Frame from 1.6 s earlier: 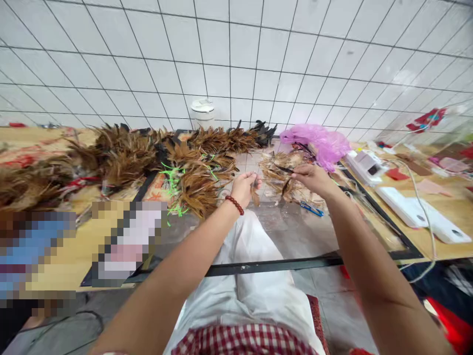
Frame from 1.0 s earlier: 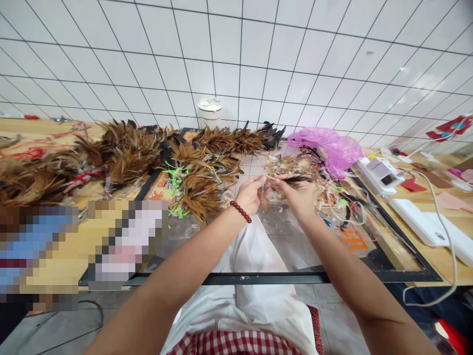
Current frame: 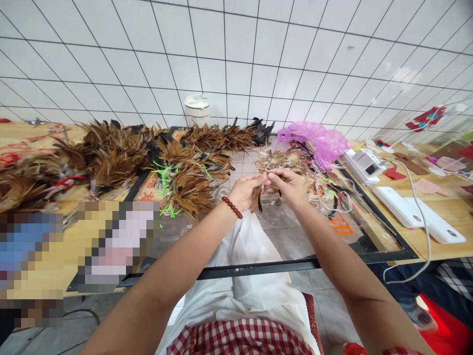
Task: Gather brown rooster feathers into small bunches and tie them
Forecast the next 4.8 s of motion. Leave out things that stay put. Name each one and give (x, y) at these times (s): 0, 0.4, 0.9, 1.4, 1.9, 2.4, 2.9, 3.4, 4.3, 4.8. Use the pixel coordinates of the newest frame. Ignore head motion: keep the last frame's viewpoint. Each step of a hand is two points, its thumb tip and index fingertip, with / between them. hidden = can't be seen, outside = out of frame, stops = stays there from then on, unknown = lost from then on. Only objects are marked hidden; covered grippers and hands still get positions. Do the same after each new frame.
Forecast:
small bunch of brown feathers: (258, 195) (258, 196) (250, 190) (256, 193) (253, 189) (254, 191) (257, 198) (249, 190) (254, 197) (248, 191)
left hand: (269, 176)/(267, 178) (274, 182)/(271, 186) (254, 172)/(256, 173) (264, 176)/(263, 176) (260, 169)/(258, 173) (267, 175)/(265, 177) (274, 185)/(269, 189) (257, 169)/(257, 172) (271, 185)/(266, 190) (258, 172)/(256, 177)
right hand: (269, 175)/(267, 173) (269, 180)/(269, 182) (288, 185)/(275, 188) (275, 183)/(264, 184) (267, 178)/(268, 170) (274, 177)/(273, 179) (267, 182)/(267, 180) (280, 181)/(279, 182) (270, 182)/(266, 182) (278, 189)/(275, 192)

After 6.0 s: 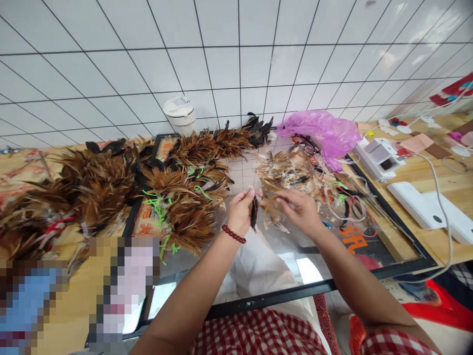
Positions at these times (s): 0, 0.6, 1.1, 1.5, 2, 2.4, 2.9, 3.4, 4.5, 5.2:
small bunch of brown feathers: (253, 210) (250, 208) (250, 211) (261, 212) (262, 212) (263, 212) (264, 219) (267, 224) (259, 215) (254, 218)
left hand: (259, 189)/(257, 193) (252, 187)/(248, 191) (257, 190)/(256, 194) (271, 198)/(268, 204) (272, 199)/(268, 201) (272, 198)/(268, 200) (280, 203)/(276, 206) (286, 211)/(281, 219) (269, 199)/(268, 204) (263, 199)/(262, 201)
right hand: (280, 201)/(272, 196) (288, 193)/(285, 191) (289, 202)/(282, 203) (295, 193)/(293, 185) (294, 190)/(293, 193) (292, 191)/(287, 192) (286, 205)/(282, 206) (280, 204)/(275, 201) (292, 162)/(284, 158) (288, 183)/(282, 184)

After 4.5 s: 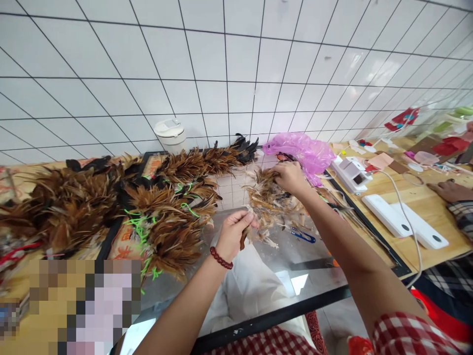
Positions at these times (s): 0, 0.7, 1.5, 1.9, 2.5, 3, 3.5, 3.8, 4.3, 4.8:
left hand: (255, 214)/(255, 218) (250, 214)/(249, 216) (250, 213)/(247, 216) (250, 213)/(247, 217) (250, 213)/(248, 216) (250, 213)/(248, 218) (251, 212)/(249, 217) (249, 211)/(248, 216) (246, 210)/(246, 210) (254, 212)/(254, 216)
right hand: (277, 178)/(269, 174) (274, 197)/(269, 198) (276, 174)/(279, 168) (285, 175)/(283, 175) (277, 171)/(276, 172) (254, 168)/(253, 169) (279, 189)/(278, 188) (277, 197)/(279, 199) (250, 222)/(253, 224) (257, 211)/(255, 210)

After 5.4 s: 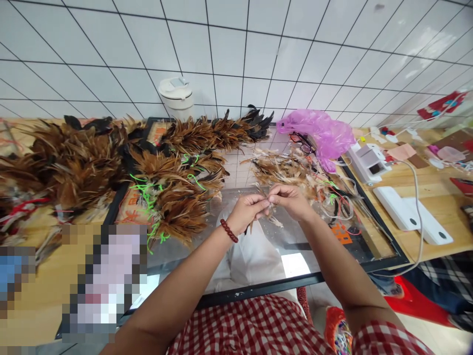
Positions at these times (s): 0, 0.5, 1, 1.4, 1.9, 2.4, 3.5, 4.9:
small bunch of brown feathers: (257, 214) (256, 198) (260, 203) (263, 203) (263, 201) (264, 202) (265, 212) (255, 207)
left hand: (274, 200)/(270, 206) (261, 191)/(261, 197) (266, 197)/(267, 203) (266, 194)/(266, 201) (265, 196)/(262, 207) (266, 197)/(263, 208) (274, 199)/(271, 209) (255, 185)/(253, 190)
right hand: (268, 199)/(269, 200) (277, 224)/(278, 218) (271, 200)/(265, 200) (274, 197)/(273, 188) (278, 190)/(276, 184) (275, 197)/(275, 196) (277, 191)/(274, 194) (281, 187)/(278, 188)

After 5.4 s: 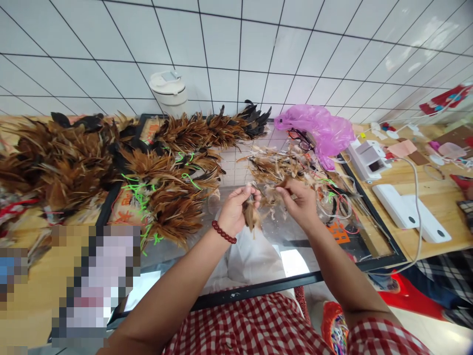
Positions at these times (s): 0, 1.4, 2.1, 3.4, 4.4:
left hand: (256, 187)/(254, 192) (259, 188)/(258, 194) (255, 183)/(253, 189) (255, 186)/(252, 193) (271, 201)/(265, 214)
right hand: (279, 192)/(276, 196) (266, 200)/(262, 195) (272, 192)/(269, 184) (284, 188)/(280, 183) (269, 200)/(261, 199)

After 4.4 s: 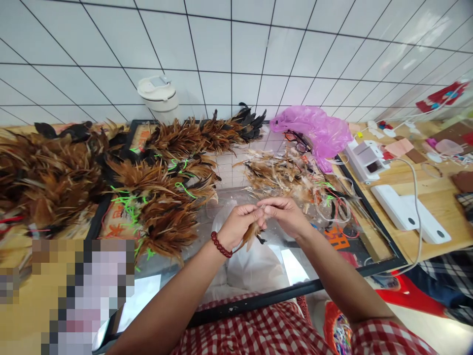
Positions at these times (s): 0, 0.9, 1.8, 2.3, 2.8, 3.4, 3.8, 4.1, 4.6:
small bunch of brown feathers: (253, 229) (255, 223) (249, 218) (250, 217) (252, 220) (261, 219) (253, 213) (244, 212) (243, 221)
left hand: (267, 209)/(262, 223) (264, 205)/(263, 213) (253, 198)/(252, 205) (255, 199)/(256, 201) (259, 201)/(260, 202) (268, 210)/(267, 211) (253, 198)/(250, 204) (241, 193)/(239, 196) (244, 197)/(239, 201)
right hand: (265, 209)/(257, 207) (281, 183)/(281, 188) (293, 191)/(292, 185) (264, 208)/(266, 213) (259, 216)/(262, 223) (267, 205)/(265, 208) (277, 205)/(274, 209) (271, 212)/(268, 204) (283, 202)/(280, 194)

